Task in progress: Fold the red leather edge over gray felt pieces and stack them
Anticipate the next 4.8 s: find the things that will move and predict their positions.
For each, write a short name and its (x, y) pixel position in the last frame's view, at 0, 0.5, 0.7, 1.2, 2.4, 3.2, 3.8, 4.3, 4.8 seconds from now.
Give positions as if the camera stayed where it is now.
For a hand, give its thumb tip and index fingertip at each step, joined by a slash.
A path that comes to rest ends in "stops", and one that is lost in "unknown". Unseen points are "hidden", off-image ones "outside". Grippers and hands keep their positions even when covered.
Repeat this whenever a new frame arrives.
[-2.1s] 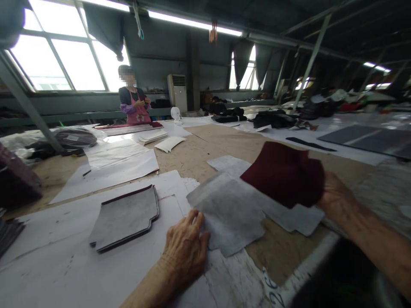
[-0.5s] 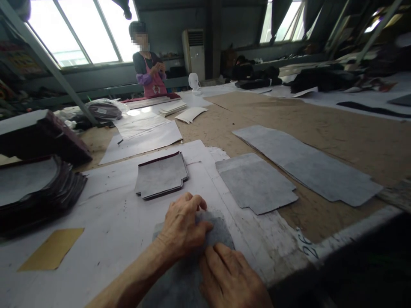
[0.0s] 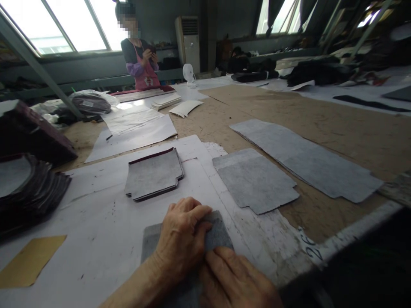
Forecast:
gray felt piece with red leather backing: (186, 269) (195, 273) (197, 274) (195, 275) (208, 234) (183, 279) (175, 275) (169, 274) (165, 270)
left hand: (204, 220)/(213, 214) (209, 221)/(221, 218) stops
right hand: (217, 273)/(203, 267) (251, 251)/(227, 233) (251, 249)/(228, 233) (243, 229)/(220, 220) (220, 227)/(211, 224) (223, 230)/(201, 226) (200, 228)/(186, 223) (180, 233)/(169, 227) (168, 228)/(162, 235)

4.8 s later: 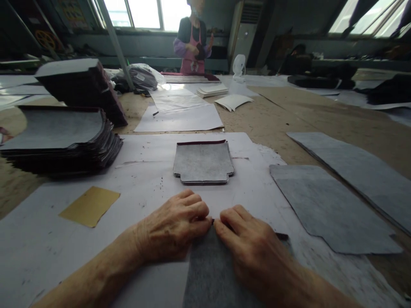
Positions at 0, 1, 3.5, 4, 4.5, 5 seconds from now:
gray felt piece with red leather backing: (225, 275) (222, 268) (227, 239) (226, 219) (204, 165) (202, 165)
left hand: (201, 226)/(213, 229) (191, 248)/(207, 245) (190, 220)/(186, 228) (179, 191)/(174, 201) (183, 139)/(182, 144) (181, 138)/(181, 137)
right hand: (231, 229)/(216, 233) (232, 232)/(203, 215) (293, 223)/(277, 224) (265, 190)/(264, 200) (225, 136)/(226, 139) (226, 136)/(229, 134)

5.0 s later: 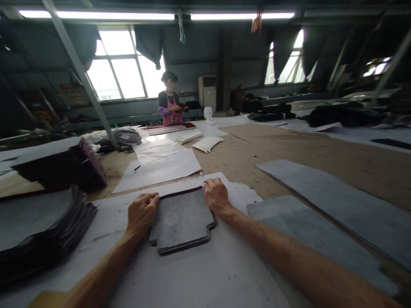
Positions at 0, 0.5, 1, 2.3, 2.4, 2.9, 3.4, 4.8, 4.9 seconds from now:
gray felt piece with red leather backing: (318, 235) (318, 235) (326, 244) outside hidden outside outside outside outside
left hand: (157, 194)/(157, 192) (185, 274)/(187, 253) (278, 289)/(287, 271) (250, 232)/(249, 236) (228, 232)/(235, 250) outside/(223, 282) (232, 297)/(239, 288) outside/(261, 303) outside/(262, 303)
right hand: (200, 183)/(203, 179) (300, 261)/(299, 254) (295, 250)/(302, 261) outside outside outside outside outside outside/(262, 301)

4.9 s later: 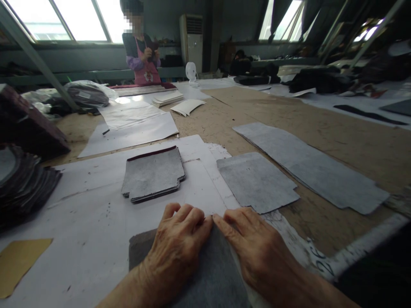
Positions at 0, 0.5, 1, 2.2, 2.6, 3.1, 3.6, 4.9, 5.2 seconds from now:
gray felt piece with red leather backing: (196, 278) (194, 278) (196, 275) (176, 283) (168, 285) (165, 286) (162, 282) (167, 283) (166, 276)
left hand: (207, 226)/(215, 223) (179, 229)/(197, 224) (183, 236)/(197, 230) (155, 242)/(173, 235) (156, 243)/(170, 237) (135, 246)/(153, 244) (127, 242)/(147, 240) (113, 275)/(134, 264) (131, 240)/(139, 232)
right hand: (237, 234)/(215, 221) (234, 235)/(214, 227) (228, 229)/(207, 225) (203, 237)/(185, 228) (178, 240)/(170, 236) (175, 244)/(162, 233) (160, 243)/(151, 241) (169, 227)/(156, 225) (179, 230)/(173, 234)

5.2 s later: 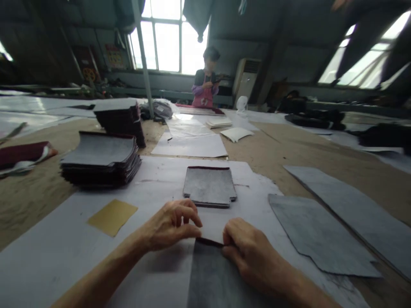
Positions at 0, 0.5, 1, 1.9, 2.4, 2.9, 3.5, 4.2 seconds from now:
gray felt piece with red leather backing: (225, 281) (230, 252) (239, 220) (211, 186) (215, 186) stops
gray felt piece with red leather backing: (318, 234) (318, 234) (318, 234) (318, 234) (318, 234) (318, 234) (317, 225) hidden
left hand: (203, 234)/(205, 231) (205, 227)/(199, 234) (200, 192)/(191, 200) (192, 165)/(195, 167) (193, 163)/(194, 159) (272, 236)/(278, 227) (298, 243)/(304, 240) (286, 227)/(284, 215)
right hand: (231, 246)/(229, 247) (253, 248)/(251, 256) (262, 197)/(264, 204) (227, 164)/(228, 165) (259, 176)/(255, 175) (310, 250)/(315, 245) (312, 231)/(326, 247) unknown

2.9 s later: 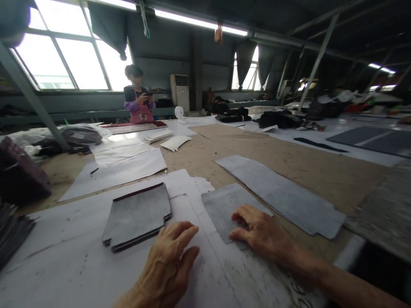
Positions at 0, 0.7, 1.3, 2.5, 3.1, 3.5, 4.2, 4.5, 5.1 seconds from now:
gray felt piece with red leather backing: (234, 210) (235, 205) hidden (235, 262) outside outside outside outside outside
left hand: (192, 245)/(198, 230) (219, 234)/(225, 227) (214, 220)/(213, 209) unknown
right hand: (233, 232)/(235, 225) (230, 214)/(240, 223) unknown

